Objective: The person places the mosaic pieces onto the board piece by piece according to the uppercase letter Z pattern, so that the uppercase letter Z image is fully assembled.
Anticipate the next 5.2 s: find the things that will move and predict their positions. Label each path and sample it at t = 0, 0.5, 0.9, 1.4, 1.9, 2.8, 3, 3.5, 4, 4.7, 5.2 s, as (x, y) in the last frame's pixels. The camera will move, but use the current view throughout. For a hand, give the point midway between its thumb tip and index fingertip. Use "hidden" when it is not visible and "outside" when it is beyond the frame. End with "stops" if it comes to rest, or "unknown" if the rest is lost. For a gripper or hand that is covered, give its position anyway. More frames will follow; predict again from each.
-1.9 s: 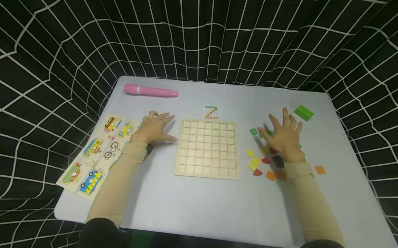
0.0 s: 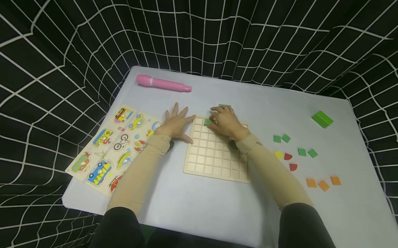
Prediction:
green square mosaic tile: (277, 138) (277, 138) (277, 138) (277, 138) (277, 138) (269, 129) (257, 125) (232, 121) (216, 123) stops
right hand: (213, 123) (211, 123) (219, 119) (254, 124) (279, 135) (275, 130) (263, 126) (238, 123) (221, 125) (218, 124) (230, 122)

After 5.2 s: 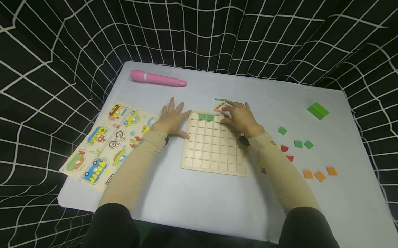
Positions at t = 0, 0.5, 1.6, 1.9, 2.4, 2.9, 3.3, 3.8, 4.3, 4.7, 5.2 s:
green square mosaic tile: (282, 130) hidden (283, 130) (275, 126) (241, 121) (218, 119) stops
right hand: (226, 116) (261, 120) (288, 132) (280, 128) (246, 123) (223, 120) (222, 120) (222, 117) (251, 119) (282, 127) (302, 140)

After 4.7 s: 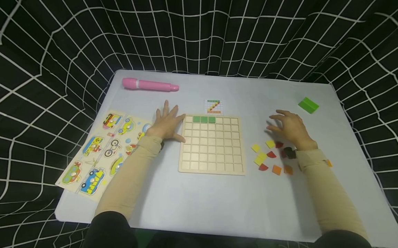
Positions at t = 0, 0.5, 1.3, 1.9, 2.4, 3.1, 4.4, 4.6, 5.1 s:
green square mosaic tile: hidden hidden (285, 131) (250, 124) (222, 121) (219, 120) stops
right hand: (273, 124) (293, 135) (289, 133) (255, 126) (227, 121) (223, 121) (283, 128) (297, 133) (306, 138)

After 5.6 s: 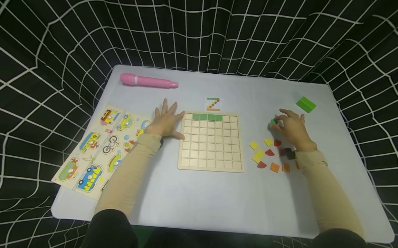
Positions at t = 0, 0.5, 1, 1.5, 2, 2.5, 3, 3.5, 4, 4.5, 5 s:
green square mosaic tile: (274, 123) (240, 118) (226, 118) stops
red quarter-circle mosaic tile: (277, 143) (277, 143) (277, 143) (277, 143) (277, 143) (277, 143) (277, 143) (277, 142) (276, 141) (264, 130) (231, 124)
right hand: (278, 124) (244, 119) (229, 119) (230, 119) (252, 121) (270, 128) (277, 136) (280, 145) (279, 143) (266, 132) (234, 126)

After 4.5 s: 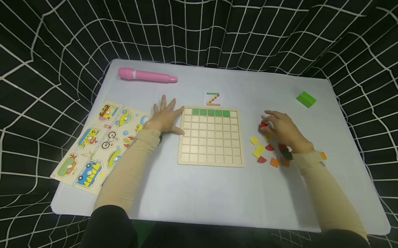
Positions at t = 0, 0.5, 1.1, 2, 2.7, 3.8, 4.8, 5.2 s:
red quarter-circle mosaic tile: (264, 125) (231, 120) (227, 120) stops
yellow square mosaic tile: (268, 137) hidden hidden hidden (268, 136) (222, 120) (219, 120) (219, 120)
right hand: (266, 127) (234, 122) (230, 122) (263, 129) (273, 139) (227, 122) (233, 121) (255, 127)

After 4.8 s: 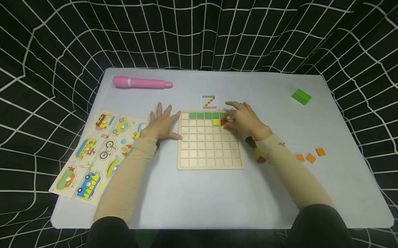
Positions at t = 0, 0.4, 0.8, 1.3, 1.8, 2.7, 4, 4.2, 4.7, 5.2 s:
red quarter-circle mosaic tile: (268, 147) (268, 147) (268, 147) (268, 147) (268, 147) (245, 123) (216, 129) stops
right hand: (229, 122) (252, 127) (263, 133) (271, 145) (273, 150) (250, 125) (219, 130) (220, 130) (242, 127) (271, 135)

